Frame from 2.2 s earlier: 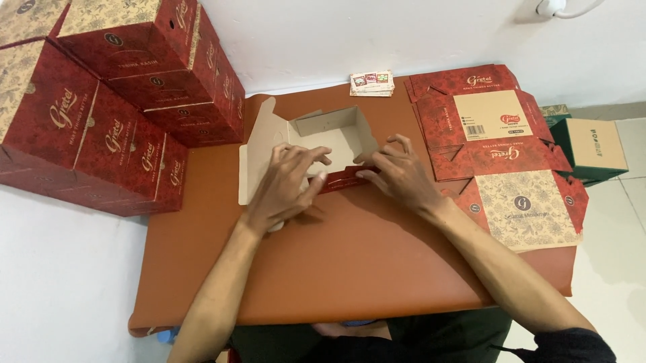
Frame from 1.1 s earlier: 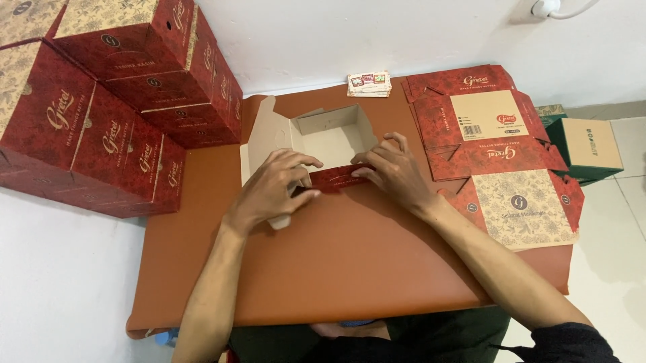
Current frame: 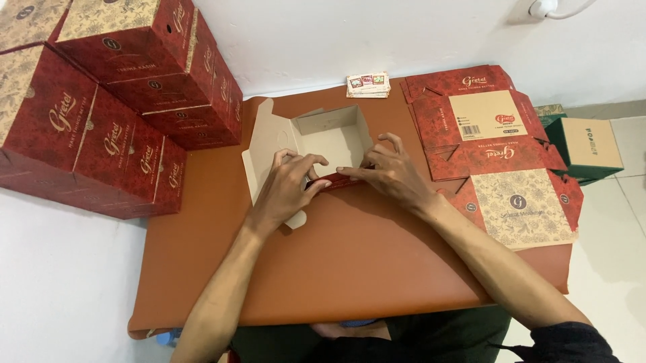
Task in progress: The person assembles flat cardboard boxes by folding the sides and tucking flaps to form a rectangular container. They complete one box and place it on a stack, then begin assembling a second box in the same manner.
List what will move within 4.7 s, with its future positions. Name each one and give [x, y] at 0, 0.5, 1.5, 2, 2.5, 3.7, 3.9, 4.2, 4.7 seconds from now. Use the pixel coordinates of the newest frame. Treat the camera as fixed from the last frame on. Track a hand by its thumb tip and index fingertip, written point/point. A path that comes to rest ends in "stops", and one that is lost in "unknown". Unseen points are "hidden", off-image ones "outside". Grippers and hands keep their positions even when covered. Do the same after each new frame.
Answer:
red and tan cardboard box: [325, 150] [335, 157] [338, 176] [333, 176] [339, 174] [338, 159] stops
left hand: [324, 184]/[326, 167] [322, 188]/[325, 188] [288, 179]/[306, 186] [256, 159]/[272, 132] [267, 146]/[271, 135] [297, 165]/[301, 132] [298, 174]/[302, 134] [300, 181]/[303, 136] [301, 169]/[300, 135]
right hand: [353, 176]/[345, 172] [357, 186]/[352, 162] [380, 170]/[364, 163] [385, 144]/[376, 136] [386, 137]/[393, 104] [374, 152]/[378, 119] [375, 156]/[380, 124] [379, 158]/[379, 136] [372, 164]/[371, 143]

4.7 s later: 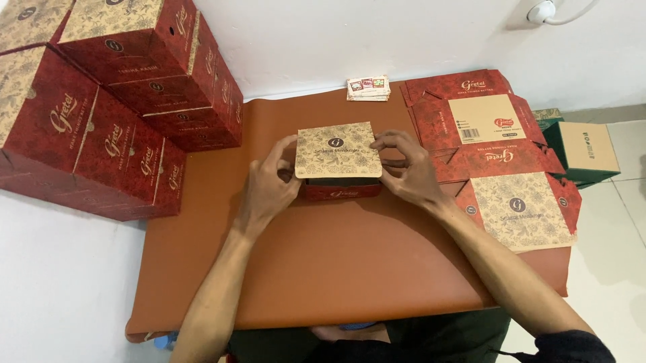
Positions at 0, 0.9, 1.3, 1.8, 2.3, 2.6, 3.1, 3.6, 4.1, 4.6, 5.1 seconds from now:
red and tan cardboard box: [338, 160] [339, 140] [339, 142] [340, 145] [340, 146] [340, 145] [340, 145] [337, 155] [257, 164] [278, 163] [233, 200]
left hand: [302, 171]/[301, 137] [316, 170]/[318, 139] [312, 164]/[321, 149] [314, 168]/[323, 154] [314, 171]/[322, 159] [316, 172]/[322, 159] [318, 181]/[324, 148] [321, 202]/[301, 132] [268, 210]/[218, 178] [304, 199]/[300, 158] [264, 223]/[255, 180]
right hand: [373, 167]/[372, 146] [367, 172]/[363, 146] [363, 158]/[358, 150] [364, 160]/[359, 156] [366, 163]/[361, 158] [362, 170]/[360, 159] [363, 169]/[359, 161] [361, 167]/[360, 162] [358, 169]/[351, 154] [348, 186]/[344, 166] [346, 182]/[340, 161]

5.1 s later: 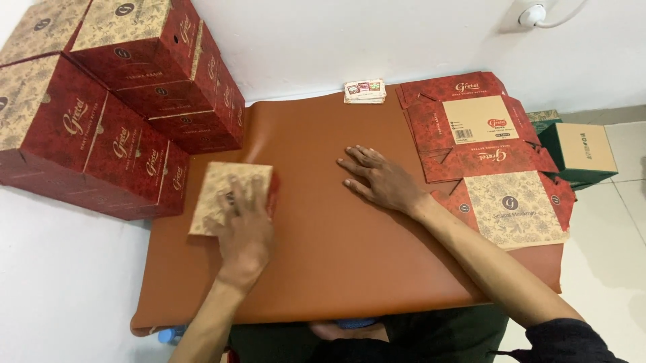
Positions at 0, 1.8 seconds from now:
red and tan cardboard box: [234, 200] [201, 171]
left hand: [264, 222]/[255, 181] [312, 214]/[302, 204]
right hand: [343, 182]/[338, 162] [493, 326]/[489, 305]

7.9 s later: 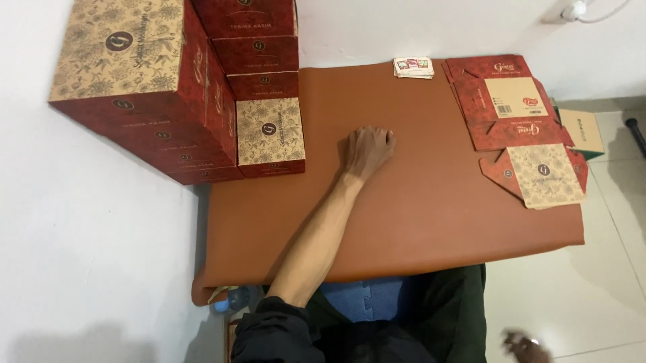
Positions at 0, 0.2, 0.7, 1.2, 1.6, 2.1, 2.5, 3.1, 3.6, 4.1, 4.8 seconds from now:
flat cardboard box blank: [525, 132] [525, 132] [525, 132] [525, 132] [525, 132] [547, 125] [542, 128] [554, 128] [555, 121] [610, 102] [431, 127]
left hand: [387, 132]/[378, 151] [386, 133]/[377, 151] [404, 132]/[384, 149] [403, 133]/[382, 146] [395, 131]/[377, 149] [389, 134]/[373, 150] [389, 133]/[375, 149] [390, 134]/[373, 149] [392, 137]/[373, 151] [386, 131]/[373, 151] [369, 108]/[360, 90]
right hand: [513, 333]/[501, 329] [554, 253]/[553, 251] [426, 136]/[422, 117] [435, 129]/[432, 120] [466, 111]/[488, 99] [455, 114]/[473, 114] [461, 107]/[468, 114] [484, 84]/[487, 90] [536, 67]/[534, 63] [623, 38]/[615, 39] [456, 107]/[456, 108]

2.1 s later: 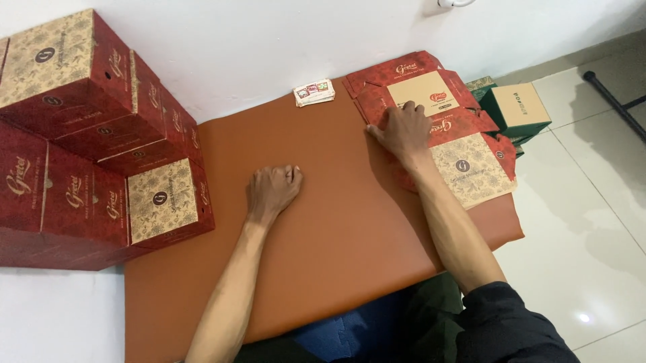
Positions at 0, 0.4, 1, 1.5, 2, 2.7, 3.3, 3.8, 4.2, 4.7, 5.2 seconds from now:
flat cardboard box blank: [441, 127] [439, 133] [440, 139] [425, 138] [387, 149] [310, 178] [307, 182] [280, 182] stops
left hand: [295, 170]/[282, 190] [294, 170]/[280, 191] [296, 171]/[281, 190] [296, 174]/[281, 192] [293, 168]/[288, 189] [265, 152]/[254, 135] [257, 167]/[235, 149] [251, 160]/[213, 142] [298, 199]/[281, 158] [268, 169]/[261, 174] [268, 176]/[274, 169]
right hand: [367, 130]/[388, 123] [372, 121]/[385, 125] [380, 97]/[387, 101] [413, 73]/[411, 68] [424, 50]/[422, 51] [361, 125]/[362, 126] [337, 145]/[331, 129] [331, 143]/[341, 128] [337, 146]/[334, 142] [309, 189]/[300, 191] [306, 193]/[293, 180]

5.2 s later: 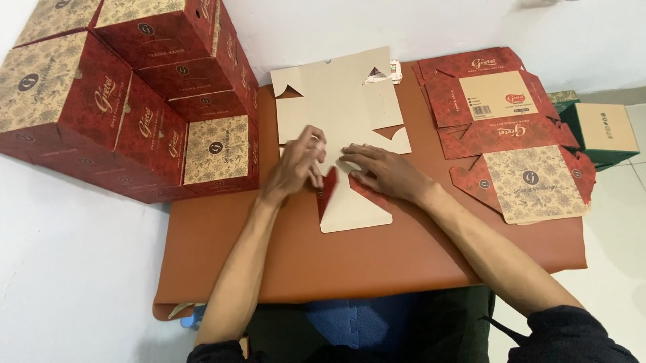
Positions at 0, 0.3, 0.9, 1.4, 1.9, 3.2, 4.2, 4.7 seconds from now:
left hand: [319, 148]/[324, 143] [325, 164]/[326, 153] [340, 181]/[328, 168] [312, 178]/[303, 179] [336, 179]/[318, 178] [306, 145]/[299, 141] [320, 138]/[318, 128] [310, 147]/[314, 135]
right hand: [351, 173]/[340, 158] [344, 188]/[335, 174] [343, 201]/[333, 169] [389, 169]/[401, 170] [350, 237]/[353, 200] [387, 130]/[394, 124] [366, 156]/[362, 151] [353, 168]/[346, 157]

